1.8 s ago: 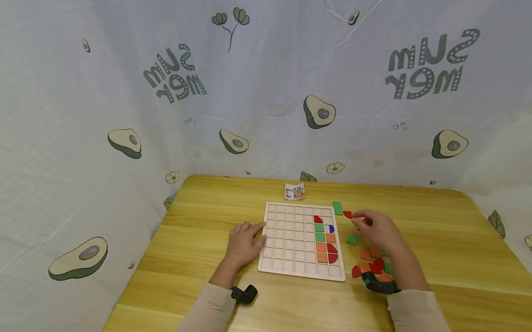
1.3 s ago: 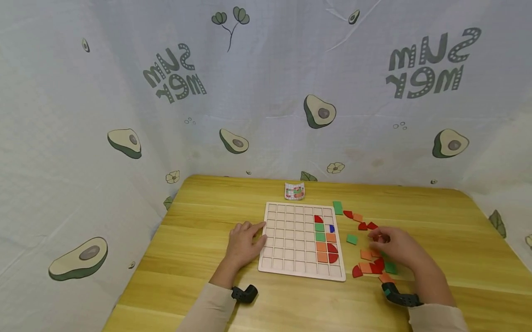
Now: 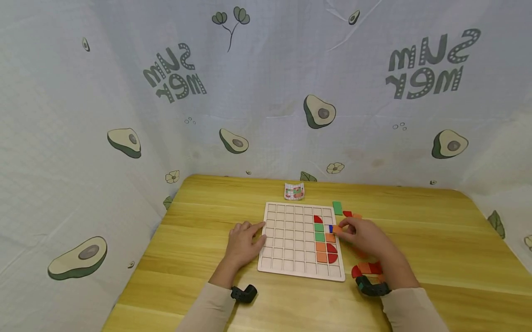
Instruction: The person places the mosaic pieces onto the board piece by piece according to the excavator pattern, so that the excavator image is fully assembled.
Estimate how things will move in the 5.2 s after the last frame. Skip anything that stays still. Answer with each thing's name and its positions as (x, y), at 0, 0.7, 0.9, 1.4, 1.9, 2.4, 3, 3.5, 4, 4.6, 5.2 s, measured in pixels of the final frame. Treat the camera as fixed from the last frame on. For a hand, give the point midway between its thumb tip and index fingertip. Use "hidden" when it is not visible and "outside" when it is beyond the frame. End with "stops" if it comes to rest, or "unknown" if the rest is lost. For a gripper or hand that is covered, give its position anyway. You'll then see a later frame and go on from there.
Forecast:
orange square tile: (338, 230) (308, 219) stops
red quarter-circle tile: (347, 213) (347, 213) (347, 213) (347, 213) (349, 214) (350, 215) (348, 219) (342, 219) (317, 224) (309, 226) (309, 228)
right hand: (348, 235) (318, 223) (319, 221) (319, 221) (344, 216) (363, 220) (357, 222) (351, 223) (326, 229) (318, 230) (322, 227)

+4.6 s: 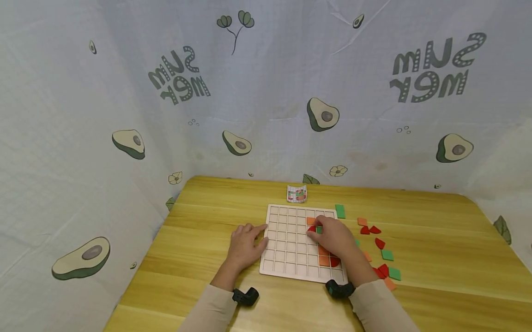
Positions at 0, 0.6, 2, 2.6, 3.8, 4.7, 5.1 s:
green square tile: (341, 215) (341, 215) (343, 220) (322, 237) (311, 238) stops
right hand: (321, 233) (325, 230) (358, 224) (334, 241) (324, 243) (333, 237) (366, 229)

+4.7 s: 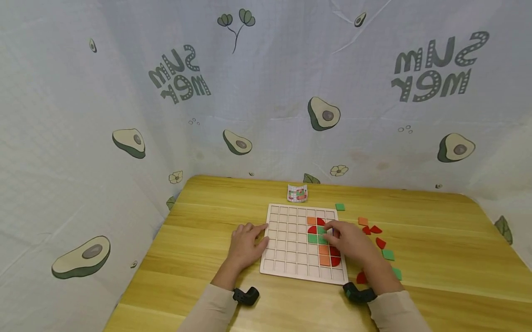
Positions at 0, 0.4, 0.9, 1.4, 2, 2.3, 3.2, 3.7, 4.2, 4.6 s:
orange square tile: (363, 221) (362, 221) (361, 221) (357, 226) (341, 235) (319, 248) (313, 249) stops
right hand: (333, 237) (367, 229) (375, 225) (369, 229) (349, 241) (328, 252) (345, 249) (372, 251) (376, 260) (372, 259)

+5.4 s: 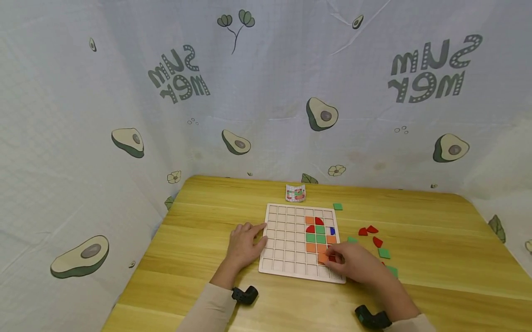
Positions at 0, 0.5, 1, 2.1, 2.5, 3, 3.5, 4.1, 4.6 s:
orange square tile: (323, 258) (313, 259) stops
right hand: (336, 264) (325, 262) (325, 264) (341, 251) (358, 245) (371, 241) (376, 236) (375, 247) (371, 243)

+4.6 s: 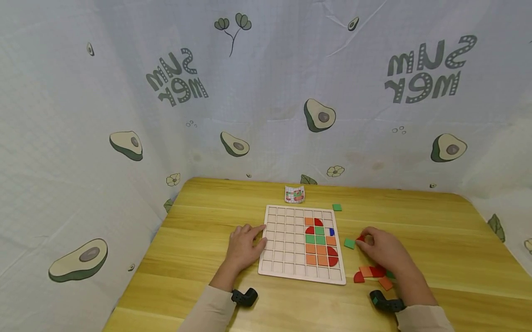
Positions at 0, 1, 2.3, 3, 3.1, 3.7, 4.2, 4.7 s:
red quarter-circle tile: (361, 239) (347, 245) (300, 255) stops
green square tile: (383, 253) (383, 253) (383, 253) (383, 253) (383, 253) (382, 254) (381, 255) (371, 253)
right hand: (370, 243) (354, 253) (313, 266) (308, 262) (308, 263) (357, 242) (394, 246) (382, 243)

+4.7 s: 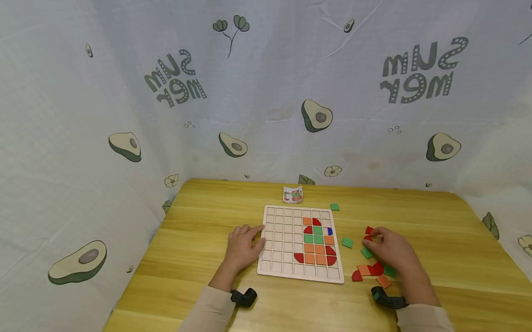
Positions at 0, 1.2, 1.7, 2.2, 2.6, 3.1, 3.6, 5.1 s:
red quarter-circle tile: (368, 238) (331, 237) (303, 246) stops
right hand: (380, 241) (344, 243) (312, 249) (308, 251) (305, 254) (306, 255) (325, 243) (359, 245)

